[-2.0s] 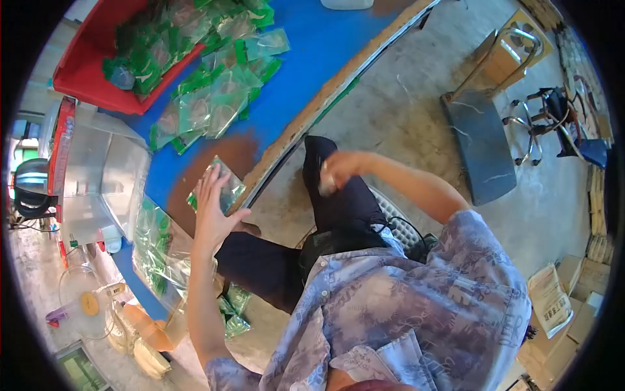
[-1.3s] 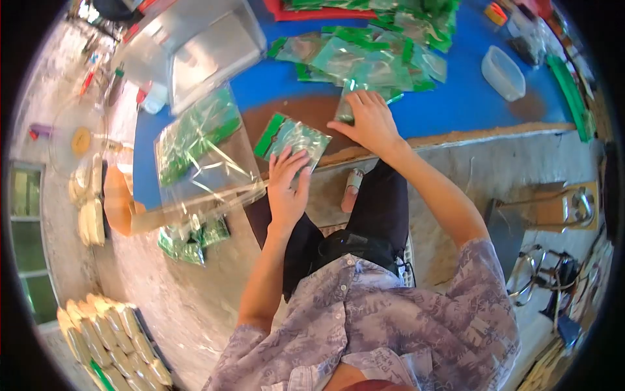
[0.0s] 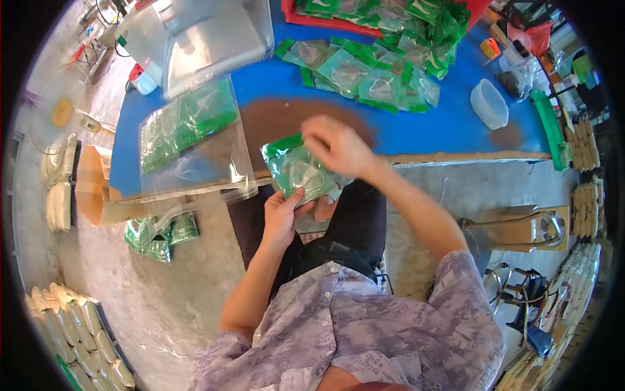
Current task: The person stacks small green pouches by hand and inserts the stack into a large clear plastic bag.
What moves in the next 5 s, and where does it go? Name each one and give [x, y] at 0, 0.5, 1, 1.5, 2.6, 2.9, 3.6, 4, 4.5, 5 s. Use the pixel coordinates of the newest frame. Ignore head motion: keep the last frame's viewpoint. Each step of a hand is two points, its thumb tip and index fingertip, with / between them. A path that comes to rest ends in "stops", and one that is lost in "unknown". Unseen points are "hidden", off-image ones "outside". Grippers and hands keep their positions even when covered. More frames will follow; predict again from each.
stack of small green pouches: [296, 169] [288, 169] [305, 162] [307, 171] [299, 155] [300, 170] [297, 176] [299, 182] [304, 182] [311, 189]
small green pouch: [326, 133] [333, 146] hidden hidden hidden hidden hidden hidden hidden hidden
small green pouch: [381, 90] [381, 90] [381, 90] [381, 90] [381, 90] [356, 104] hidden hidden hidden hidden
small green pouch: hidden hidden hidden hidden hidden hidden [378, 104] [343, 134] hidden hidden
left hand: [300, 188]/[304, 184] [290, 184]/[293, 180] [304, 185]/[307, 176] [313, 190]/[312, 181] [310, 178]/[311, 167] [308, 194]/[299, 182] [302, 192]/[302, 182] [287, 196]/[294, 185] [314, 207]/[310, 188] [317, 217]/[315, 200]
right hand: [312, 143]/[311, 135] [347, 175]/[340, 146] [320, 193]/[312, 166] [305, 148]/[309, 120] [336, 142]/[338, 143] [355, 117]/[363, 96] [356, 118]/[378, 104] [362, 155]/[355, 143] [334, 143]/[326, 133] [312, 155]/[313, 111]

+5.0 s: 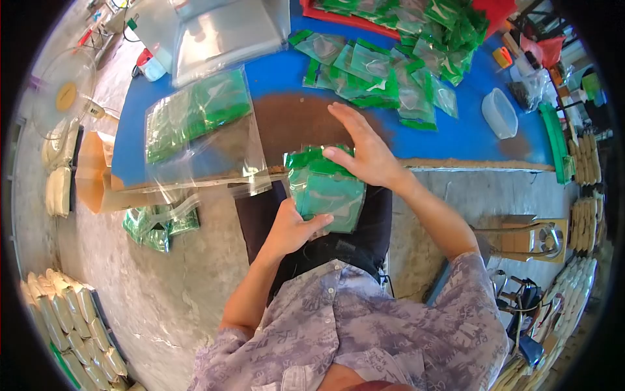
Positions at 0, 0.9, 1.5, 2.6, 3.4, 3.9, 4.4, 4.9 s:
stack of small green pouches: [325, 189] [342, 207] [323, 169] [325, 174] [337, 130] [354, 145] [299, 172] [293, 176]
small green pouch: [370, 61] [370, 61] [370, 61] [370, 61] [370, 61] [370, 61] [343, 89] [317, 124]
left hand: [329, 217]/[328, 200] [332, 214]/[338, 209] [304, 173]/[320, 170] [325, 195]/[318, 174] [338, 140]/[327, 112] [344, 168]/[341, 140] [311, 188]/[306, 175] [302, 194]/[298, 178]
right hand: [329, 154]/[332, 109] [341, 183]/[343, 170] [363, 175]/[365, 181] [367, 170]/[361, 169] [345, 145]/[352, 118] [365, 149]/[364, 130] [352, 129]/[352, 98] [345, 172]/[334, 146]

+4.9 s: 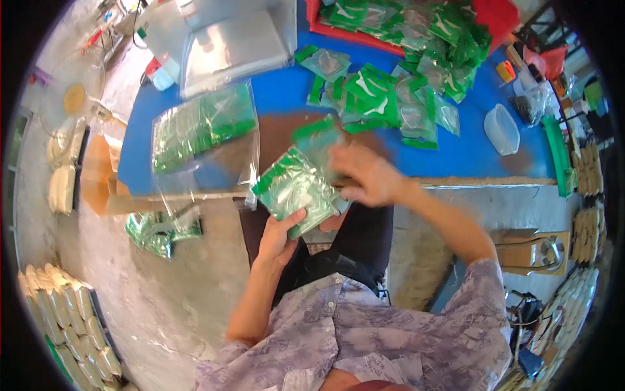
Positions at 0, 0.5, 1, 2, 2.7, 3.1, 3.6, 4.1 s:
stack of small green pouches: [296, 193] [307, 196] [300, 189] [288, 204] [285, 193] [286, 202] [294, 196] [288, 190]
small green pouch: [373, 109] [373, 109] [370, 112] [333, 163] hidden hidden hidden hidden
small green pouch: hidden hidden hidden [363, 98] [358, 96] [330, 123] [317, 151] hidden
small green pouch: [324, 93] [324, 93] [324, 93] [324, 93] [324, 93] [304, 97] [309, 104] [301, 109]
left hand: [304, 210]/[301, 194] [308, 220]/[310, 199] [299, 211]/[305, 192] [286, 231]/[283, 206] [282, 220]/[288, 197] [284, 230]/[288, 205] [297, 215]/[296, 198] [297, 212]/[299, 196]
right hand: [346, 191]/[336, 165] [361, 107]/[367, 101] [365, 126]/[374, 96] [336, 197]/[334, 179] [354, 130]/[362, 99] [335, 148]/[337, 123] [340, 184]/[334, 159] [322, 131]/[313, 115]

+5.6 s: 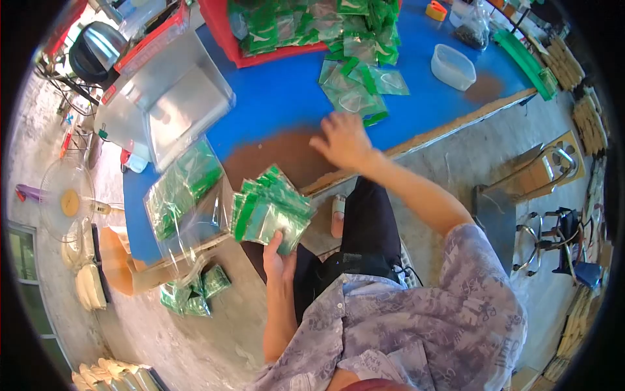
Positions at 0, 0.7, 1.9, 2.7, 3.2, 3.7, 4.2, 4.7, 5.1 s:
stack of small green pouches: [271, 210] [276, 206] [276, 208] [283, 199] [287, 201] [290, 198] [290, 194] [286, 198] [268, 206]
small green pouch: hidden hidden [357, 74] [357, 74] [318, 126] hidden hidden hidden hidden
small green pouch: [390, 81] [390, 81] [390, 81] [390, 81] [390, 81] [311, 135] hidden hidden hidden
small green pouch: hidden hidden hidden [356, 50] [356, 50] [356, 50] [337, 75] [302, 125] [300, 137]
left hand: [277, 231]/[275, 215] [279, 234]/[274, 216] [282, 232]/[281, 214] [290, 230]/[286, 214] [293, 233]/[290, 215] [295, 227]/[294, 211] [294, 230]/[296, 210] [289, 230]/[291, 212] [277, 248]/[276, 227]
right hand: [316, 139]/[328, 122] [295, 184]/[299, 191] [328, 103]/[344, 90] [318, 182]/[309, 178] [327, 160]/[330, 139] [334, 148]/[327, 142] [337, 108]/[340, 88] [315, 169]/[308, 145] [312, 163]/[305, 145]

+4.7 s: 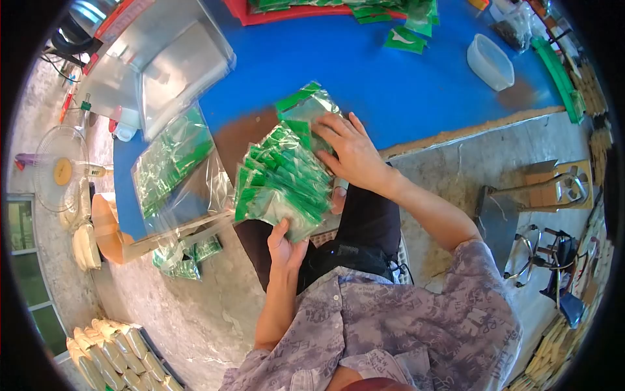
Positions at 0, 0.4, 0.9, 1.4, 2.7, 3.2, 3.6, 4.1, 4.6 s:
stack of small green pouches: [283, 183] [261, 192] [279, 190] [276, 194] [281, 182] [257, 213] [286, 225] [265, 123] [262, 115]
small green pouch: [309, 108] [304, 122] hidden hidden hidden hidden hidden hidden hidden
small green pouch: [405, 40] [405, 40] [405, 40] [317, 74] hidden hidden hidden hidden hidden
small green pouch: [372, 15] [372, 15] [372, 15] [372, 15] [369, 23] [320, 161] hidden hidden hidden
left hand: [282, 222]/[287, 199] [267, 241]/[269, 215] [284, 227]/[282, 203] [276, 236]/[277, 206] [276, 224]/[280, 197] [260, 259]/[261, 222] [270, 256]/[285, 219] [278, 166]/[257, 125] [278, 153]/[229, 97]
right hand: [320, 155]/[314, 126] [318, 148]/[311, 126] [378, 72]/[371, 47] [336, 65]/[330, 65] [335, 71]/[365, 42] [341, 179]/[336, 146] [307, 183]/[303, 196] [285, 163]/[290, 101] [281, 158]/[285, 102]

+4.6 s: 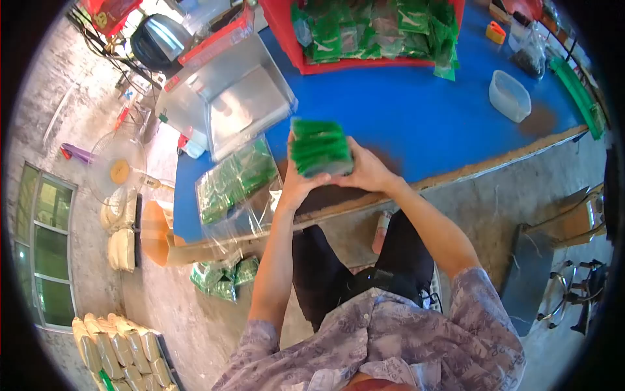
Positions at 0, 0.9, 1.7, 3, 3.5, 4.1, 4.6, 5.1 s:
stack of small green pouches: [320, 149] [321, 155] [333, 167] [341, 219] [337, 155] [362, 149] [330, 181] [319, 185]
large clear plastic bag with pouches: [240, 191] [240, 191] [240, 191] [240, 191] [240, 191] [243, 193] [260, 192] [265, 188]
left hand: [331, 178]/[294, 133] [335, 185]/[305, 155] [342, 197]/[308, 151] [314, 212]/[317, 188] [243, 236]/[232, 210] [242, 228]/[240, 217] [294, 183]/[293, 178] [293, 176]/[291, 173]
right hand: [333, 183]/[338, 140] [338, 191]/[341, 150] [347, 195]/[343, 149] [346, 231]/[360, 175] [339, 176]/[374, 130] [372, 160]/[386, 124] [350, 168]/[337, 170] [310, 181]/[312, 173]

